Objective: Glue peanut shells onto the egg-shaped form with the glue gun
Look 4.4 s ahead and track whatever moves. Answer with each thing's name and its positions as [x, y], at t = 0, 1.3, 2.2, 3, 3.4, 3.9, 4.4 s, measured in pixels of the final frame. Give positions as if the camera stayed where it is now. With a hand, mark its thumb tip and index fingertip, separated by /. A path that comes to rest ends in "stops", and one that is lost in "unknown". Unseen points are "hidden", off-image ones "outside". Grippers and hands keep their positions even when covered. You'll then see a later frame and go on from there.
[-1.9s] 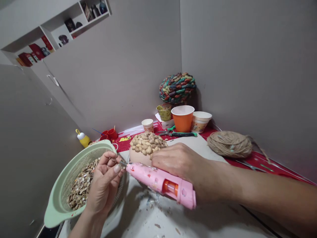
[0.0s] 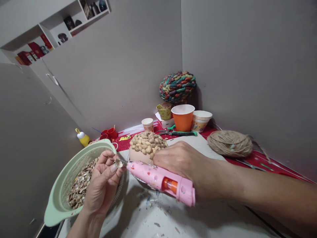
left hand: [117, 164]/[112, 153] [119, 164]/[114, 154] [118, 162]/[115, 155] [119, 165]/[114, 156] [118, 164]/[110, 155] [119, 166]/[107, 160] [118, 167]/[105, 162]

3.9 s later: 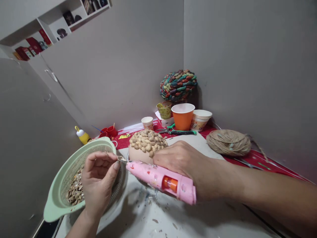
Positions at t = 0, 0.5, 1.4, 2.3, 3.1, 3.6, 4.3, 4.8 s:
pink glue gun: [158, 178] [159, 177] [158, 176] [157, 175] [158, 179] [176, 131] [159, 118] [158, 121]
peanut shell: [120, 159] [120, 158] [116, 159] [119, 160] [116, 159] [112, 157] [133, 161] [145, 154]
egg-shaped form partly covered with peanut shells: [147, 147] [147, 147] [147, 147] [147, 147] [147, 147] [147, 147] [150, 152] [152, 151]
left hand: [118, 164]/[106, 158] [117, 164]/[105, 160] [112, 165]/[100, 160] [114, 166]/[102, 163] [112, 165]/[100, 163] [111, 162]/[95, 160] [129, 161]/[120, 155] [146, 160]/[143, 153]
right hand: [159, 179]/[169, 177] [157, 176]/[169, 177] [158, 175]/[172, 176] [158, 177]/[169, 176] [158, 179]/[171, 180] [156, 142]/[147, 138] [151, 129]/[151, 128] [153, 131]/[155, 131]

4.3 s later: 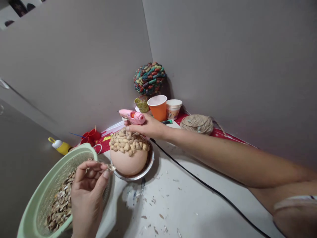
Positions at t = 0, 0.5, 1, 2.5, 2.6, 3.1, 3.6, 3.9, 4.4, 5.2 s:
pink glue gun: [133, 117] [131, 120] [130, 120] [129, 122] [129, 123] [130, 123] [129, 124] stops
peanut shell: [111, 168] [123, 158] [124, 154] [127, 154] stops
left hand: [106, 169]/[96, 165] [124, 163]/[119, 158] [125, 157]/[124, 156] [124, 163]/[126, 154] [118, 161]/[115, 152] [125, 161]/[126, 156] [127, 158]/[125, 155] [125, 159]/[124, 154] [126, 160]/[127, 156] [126, 159]/[127, 155]
right hand: [126, 130]/[127, 128] [128, 131]/[131, 131] [127, 131]/[134, 129] [126, 133]/[133, 130] [126, 133]/[134, 130] [126, 133]/[134, 130] [127, 134]/[134, 131] stops

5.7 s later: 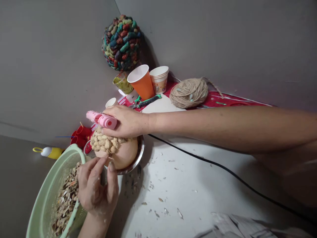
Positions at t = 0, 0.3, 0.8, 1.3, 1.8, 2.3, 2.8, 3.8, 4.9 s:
pink glue gun: [102, 120] [102, 120] [102, 122] [103, 122] [103, 122] [102, 123] [103, 123] [103, 123] [107, 102]
left hand: [111, 165]/[108, 156] [99, 168]/[76, 159] [110, 154]/[88, 140] [113, 155]/[91, 140] [111, 158]/[93, 142] [107, 157]/[92, 144] [106, 158]/[92, 145] [85, 167]/[82, 150] [77, 162]/[82, 147]
right hand: [104, 131]/[110, 126] [104, 133]/[110, 127] [103, 133]/[109, 127] [103, 134]/[109, 128] [103, 133]/[110, 128] [103, 134]/[109, 129] [102, 135]/[107, 131] [103, 135]/[108, 131] [97, 117]/[105, 116]

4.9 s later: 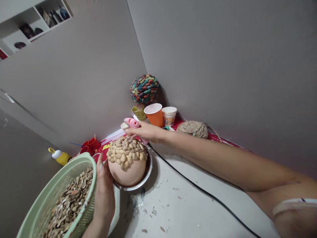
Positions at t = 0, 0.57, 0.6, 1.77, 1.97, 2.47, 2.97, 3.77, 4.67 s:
pink glue gun: [132, 123] [133, 119] [133, 119] [139, 112] [140, 109] [171, 158] [183, 148] [163, 143] [169, 159]
right hand: [123, 131]/[127, 132] [121, 131]/[123, 128] [121, 130]/[123, 128] [125, 119]/[127, 123] [120, 117]/[124, 122] [146, 158]/[147, 160] [163, 150]/[165, 153] [157, 150]/[156, 144] [159, 169]/[162, 162]

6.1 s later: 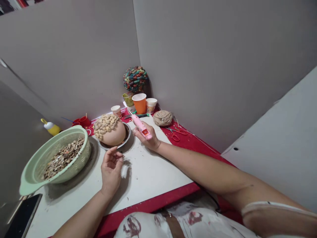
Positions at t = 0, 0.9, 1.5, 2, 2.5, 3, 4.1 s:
pink glue gun: [141, 127] [133, 150] [131, 157] [131, 150] [141, 126] [135, 69] [110, 128]
left hand: [123, 156]/[117, 149] [122, 161]/[119, 146] [120, 158]/[119, 148] [128, 164]/[131, 154] [138, 177]/[136, 168] [127, 169]/[126, 170] [105, 136]/[108, 143]
right hand: [134, 130]/[137, 131] [129, 157]/[129, 151] [128, 162]/[126, 155] [128, 152]/[130, 149] [131, 130]/[134, 131] [125, 68]/[126, 72] [105, 137]/[116, 134]

